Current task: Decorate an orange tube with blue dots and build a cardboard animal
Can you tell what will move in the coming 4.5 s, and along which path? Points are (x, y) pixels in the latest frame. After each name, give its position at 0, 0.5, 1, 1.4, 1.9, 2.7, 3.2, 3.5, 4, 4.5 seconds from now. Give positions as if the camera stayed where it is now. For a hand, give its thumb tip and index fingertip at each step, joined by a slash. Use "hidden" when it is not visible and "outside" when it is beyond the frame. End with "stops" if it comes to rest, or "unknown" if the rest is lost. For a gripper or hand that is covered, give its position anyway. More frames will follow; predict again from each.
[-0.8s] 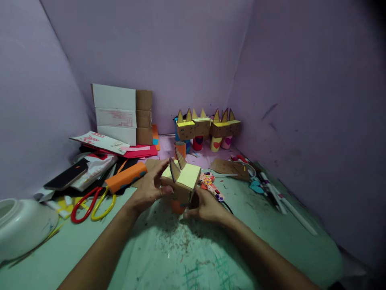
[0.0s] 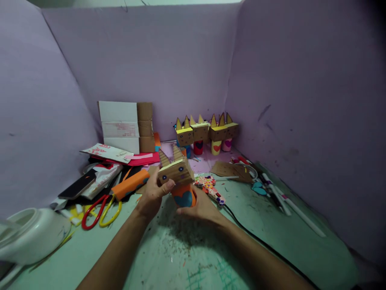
cardboard animal with orange tube body and blue heart: (179, 179) (179, 185) (181, 186) (182, 187) (183, 188) (183, 188) (191, 180) (192, 177) (176, 173) (181, 178)
left hand: (175, 181)/(174, 163) (179, 181)/(176, 168) (179, 182)/(175, 166) (184, 188)/(178, 170) (184, 193)/(178, 171) (186, 197)/(178, 172) (176, 190)/(176, 166) (192, 212)/(195, 190) (184, 196)/(185, 188) (170, 196)/(174, 183)
right hand: (177, 212)/(180, 194) (176, 221)/(175, 212) (180, 219)/(180, 210) (180, 218)/(181, 208) (181, 219)/(181, 209) (183, 220)/(181, 210) (182, 210)/(180, 196) (185, 214)/(177, 199) (196, 204)/(187, 183) (196, 183)/(192, 142)

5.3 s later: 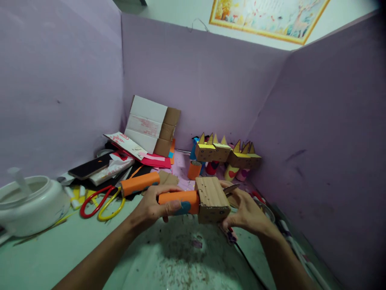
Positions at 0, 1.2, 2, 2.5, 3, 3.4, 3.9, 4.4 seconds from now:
cardboard animal with orange tube body and blue heart: (204, 201) (196, 204) stops
left hand: (182, 203)/(185, 194) (175, 190)/(165, 208) (174, 192)/(171, 208) (174, 192)/(176, 201) (173, 192)/(173, 205) stops
right hand: (220, 230)/(211, 184) (208, 228)/(204, 194) (206, 227)/(204, 195) (208, 227)/(206, 197) (208, 228)/(206, 194) (207, 227)/(206, 194) stops

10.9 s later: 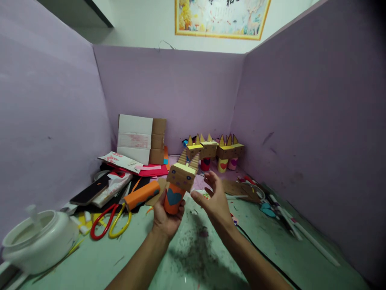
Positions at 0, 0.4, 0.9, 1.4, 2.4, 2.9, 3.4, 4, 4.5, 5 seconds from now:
cardboard animal with orange tube body and blue heart: (180, 182) (195, 183) (194, 193) (196, 195) (181, 192) (187, 195) (186, 195) (187, 196) (181, 192) (188, 199)
left hand: (167, 190)/(175, 191) (183, 193)/(184, 189) (192, 212)/(186, 181) unknown
right hand: (188, 193)/(202, 173) (195, 190)/(198, 170) (195, 209)/(196, 176) (196, 210)/(197, 180) (182, 227)/(181, 215) (184, 229)/(184, 216) (186, 228)/(188, 217) (185, 228)/(185, 217) (195, 208)/(195, 184) (192, 208)/(193, 178)

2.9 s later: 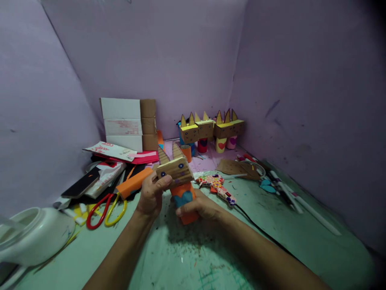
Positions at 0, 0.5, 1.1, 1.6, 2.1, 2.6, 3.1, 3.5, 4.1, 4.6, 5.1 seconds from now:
cardboard animal with orange tube body and blue heart: (178, 180) (177, 180) (178, 181) (171, 178) (180, 184) (180, 185) (209, 135) (205, 146) (206, 144) (176, 215) (197, 187)
left hand: (172, 176)/(174, 167) (170, 179)/(172, 168) (171, 179)/(172, 167) (167, 180)/(160, 157) (179, 200)/(176, 166) unknown
right hand: (176, 215)/(177, 202) (178, 214)/(181, 202) (178, 214)/(178, 202) (187, 193)/(188, 167) (183, 194)/(186, 161) (185, 193)/(189, 160) (210, 138)/(220, 121) (208, 150)/(210, 135) (207, 148)/(213, 132) (187, 197)/(179, 194) (217, 173)/(203, 169)

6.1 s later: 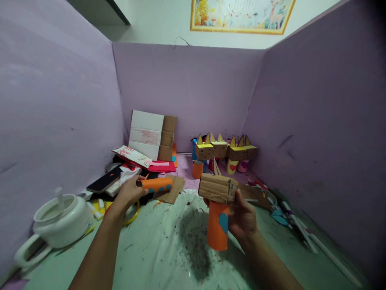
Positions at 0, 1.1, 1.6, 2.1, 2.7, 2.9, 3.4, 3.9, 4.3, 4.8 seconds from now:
cardboard animal with orange tube body and blue heart: (218, 200) (218, 196) (219, 197) (221, 197) (220, 198) (219, 198) (213, 200) (208, 201) stops
orange tube with blue dots: (155, 185) (178, 189) (176, 189) (174, 191) stops
left hand: (146, 190)/(146, 181) (161, 172)/(164, 183) (173, 196)/(167, 178) (173, 192)/(165, 179) (174, 190)/(167, 179) (173, 190)/(166, 179) (171, 191)/(165, 179) (166, 196)/(164, 181) stops
right hand: (236, 188)/(222, 185) (227, 202)/(227, 179) (229, 199)/(229, 180) (231, 197)/(229, 180) (227, 201)/(228, 182) (225, 201)/(227, 184) (220, 203)/(222, 184) (213, 206)/(217, 184) stops

